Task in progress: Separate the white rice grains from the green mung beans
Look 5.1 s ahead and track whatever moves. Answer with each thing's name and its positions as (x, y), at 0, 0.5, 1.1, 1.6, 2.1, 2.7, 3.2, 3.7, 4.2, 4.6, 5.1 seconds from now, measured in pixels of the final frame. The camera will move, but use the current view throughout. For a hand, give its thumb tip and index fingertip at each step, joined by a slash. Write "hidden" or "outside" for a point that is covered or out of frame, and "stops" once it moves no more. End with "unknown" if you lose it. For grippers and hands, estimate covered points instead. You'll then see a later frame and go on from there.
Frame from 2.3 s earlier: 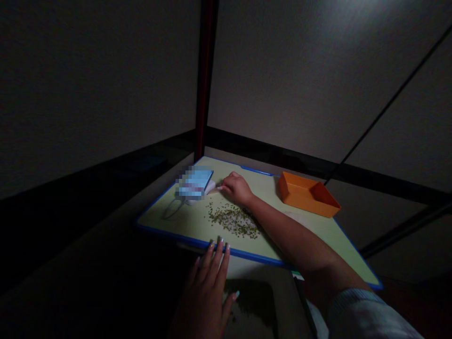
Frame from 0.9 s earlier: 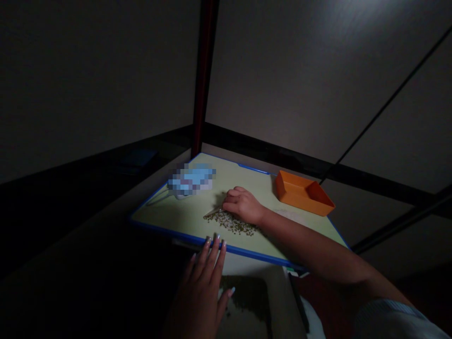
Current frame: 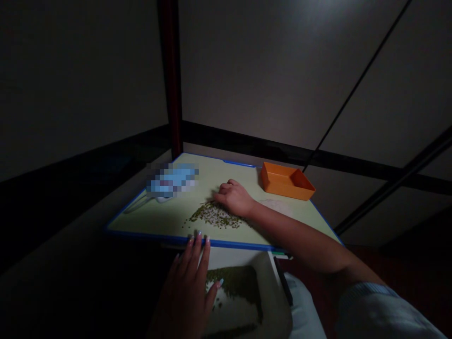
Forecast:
clear pink plastic protractor: (216, 199) (258, 196) (261, 215) (260, 217) (259, 222) (259, 219) (256, 219) (253, 222) (255, 231) (256, 232) (265, 213)
left hand: (213, 276)/(211, 243) (206, 274)/(204, 242) (227, 272)/(221, 238) (225, 273)/(217, 238) stops
right hand: (215, 201)/(218, 201) (263, 189)/(262, 190) (269, 208)/(266, 213) (267, 210)/(264, 213) (266, 213)/(263, 216) (268, 212)/(265, 214) (264, 211)/(263, 214) (260, 214)/(258, 217) (260, 221)/(258, 225) (260, 221)/(260, 228) (275, 205)/(272, 211)

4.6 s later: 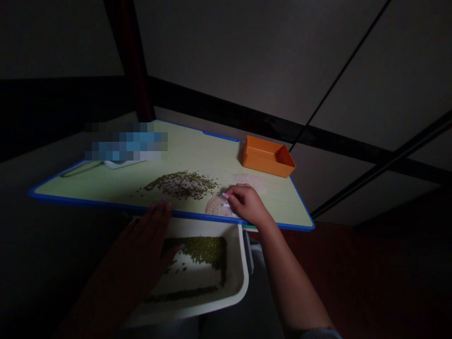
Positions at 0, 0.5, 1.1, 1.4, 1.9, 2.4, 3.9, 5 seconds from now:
clear pink plastic protractor: (220, 206) (233, 187) (230, 190) (228, 192) (227, 195) (224, 196) (224, 194) (228, 189)
right hand: (225, 195)/(225, 203) (245, 180)/(242, 186) (238, 183)/(237, 188) (236, 184)/(234, 189) (236, 186)/(234, 191) (233, 187)/(231, 192) (234, 186)/(235, 192) (238, 181)/(237, 189)

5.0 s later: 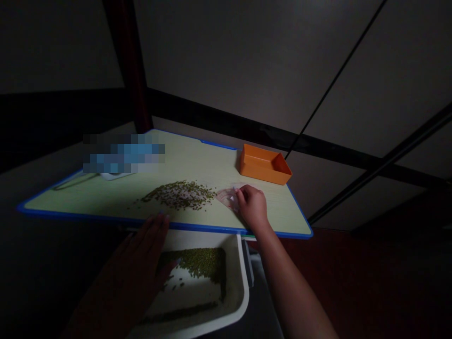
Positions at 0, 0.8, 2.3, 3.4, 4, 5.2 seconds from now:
clear pink plastic protractor: (227, 198) (233, 194) (227, 187) (227, 186) (218, 196) (229, 207)
right hand: (237, 190)/(236, 198) (242, 188)/(243, 195) (236, 179)/(237, 184) (236, 179)/(237, 184) (226, 186)/(227, 190) (234, 196)/(237, 203)

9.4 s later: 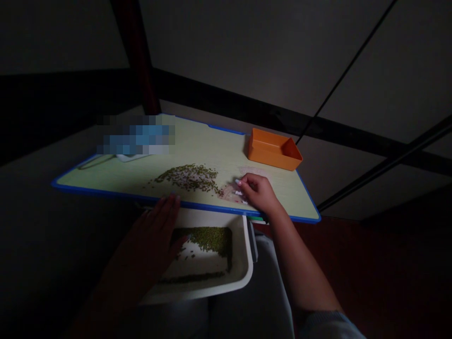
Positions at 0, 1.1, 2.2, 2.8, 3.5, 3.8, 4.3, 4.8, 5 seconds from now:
clear pink plastic protractor: (232, 193) (230, 192) (237, 191) (242, 184) (237, 191) (236, 188) (236, 178) (232, 187) (233, 189)
right hand: (238, 183)/(242, 190) (237, 181)/(240, 189) (243, 181)/(247, 189) (250, 175)/(251, 183) (242, 181)/(245, 189) (244, 178)/(246, 185) (244, 171)/(246, 175) (238, 178)/(242, 187) (240, 178)/(242, 187)

